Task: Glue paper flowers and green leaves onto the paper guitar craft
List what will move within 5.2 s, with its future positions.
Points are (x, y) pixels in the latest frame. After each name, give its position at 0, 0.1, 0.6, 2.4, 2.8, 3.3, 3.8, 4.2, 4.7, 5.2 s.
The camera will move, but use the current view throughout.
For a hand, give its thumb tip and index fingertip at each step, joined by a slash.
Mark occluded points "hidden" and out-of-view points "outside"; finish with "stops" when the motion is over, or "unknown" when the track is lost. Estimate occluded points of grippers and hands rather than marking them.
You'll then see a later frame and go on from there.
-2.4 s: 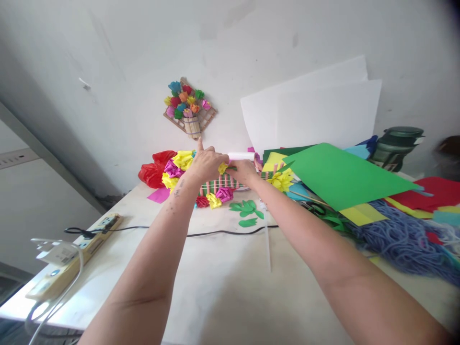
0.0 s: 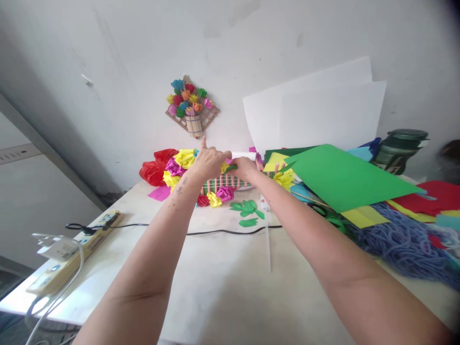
paper guitar craft with flowers: (221, 181) (221, 181) (220, 181) (215, 169) (213, 172) (213, 175) (211, 176) (209, 178) (204, 187) (206, 185)
right hand: (229, 173)/(228, 170) (230, 173)/(228, 169) (226, 172)/(226, 167) (246, 172)/(241, 150) (248, 172)/(242, 151) (249, 174)/(241, 152) (247, 174)/(240, 154) (239, 179)/(231, 161) (232, 185)/(223, 171) (234, 174)/(228, 165)

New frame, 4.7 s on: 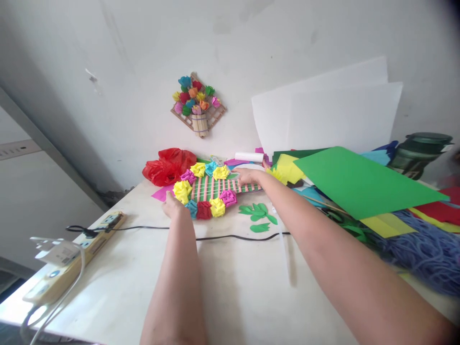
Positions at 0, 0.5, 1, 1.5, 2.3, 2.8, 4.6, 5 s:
paper guitar craft with flowers: (213, 189) (216, 187) (227, 189) (228, 190) (212, 188) stops
green paper leaf: hidden hidden hidden hidden (250, 179) (219, 164) (247, 183) (244, 183)
white hot glue gun: (286, 211) (286, 211) (286, 211) (286, 211) (286, 211) (286, 211) (287, 207) (294, 191)
left hand: (169, 191)/(169, 193) (177, 184)/(171, 185) (232, 178)/(228, 179) (237, 181)/(232, 182) (256, 177)/(251, 179) (222, 166)/(216, 162) (251, 183)/(243, 187) (248, 183)/(240, 187)
right hand: (241, 186)/(231, 172) (243, 176)/(237, 166) (264, 201)/(260, 197) (264, 203)/(263, 201) (252, 174)/(255, 175) (262, 168)/(261, 167) (298, 211)/(291, 210) (295, 202)/(288, 198)

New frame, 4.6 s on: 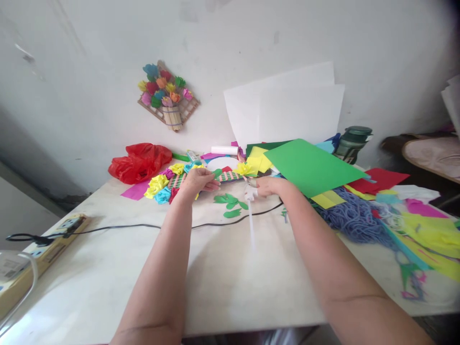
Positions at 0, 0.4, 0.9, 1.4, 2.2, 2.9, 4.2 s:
white hot glue gun: (253, 193) (255, 177) (251, 157) (250, 164) stops
right hand: (263, 196)/(258, 196) (259, 188)/(254, 185) (248, 172)/(253, 175) (240, 179)/(246, 177) (241, 179)/(250, 178) stops

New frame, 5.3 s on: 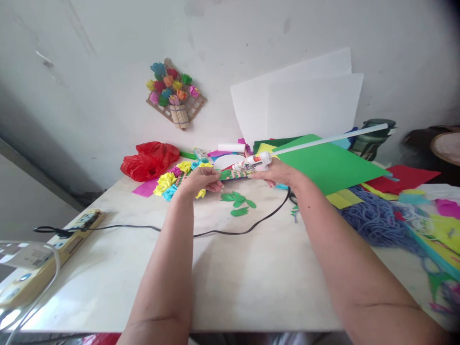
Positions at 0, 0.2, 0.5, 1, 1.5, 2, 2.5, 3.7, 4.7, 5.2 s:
paper guitar craft with flowers: (190, 177) (190, 177) (190, 177) (190, 177) (190, 177) (190, 177) (190, 177) (194, 178) (195, 158) (197, 157)
green paper leaf: (225, 174) (219, 169) (219, 166) (228, 166) (242, 176) (239, 174) (231, 172) (224, 171) stops
white hot glue gun: (259, 161) (265, 161) (264, 179) (268, 197) hidden hidden hidden (280, 199) stops
left hand: (225, 176)/(220, 179) (220, 171)/(215, 173) (219, 167)/(214, 169) (227, 170)/(225, 172) (241, 185)/(242, 190) (243, 191)/(246, 183) (219, 186)/(219, 187) (201, 189)/(190, 186) (203, 184)/(191, 175) (205, 183)/(194, 173)
right hand: (249, 178)/(254, 176) (254, 177)/(258, 177) (269, 191)/(267, 186) (274, 203)/(270, 195) (239, 179)/(241, 189) (241, 177)/(240, 181) (232, 172)/(232, 177) (226, 173)/(227, 175) (226, 173)/(226, 181) (228, 175)/(226, 180)

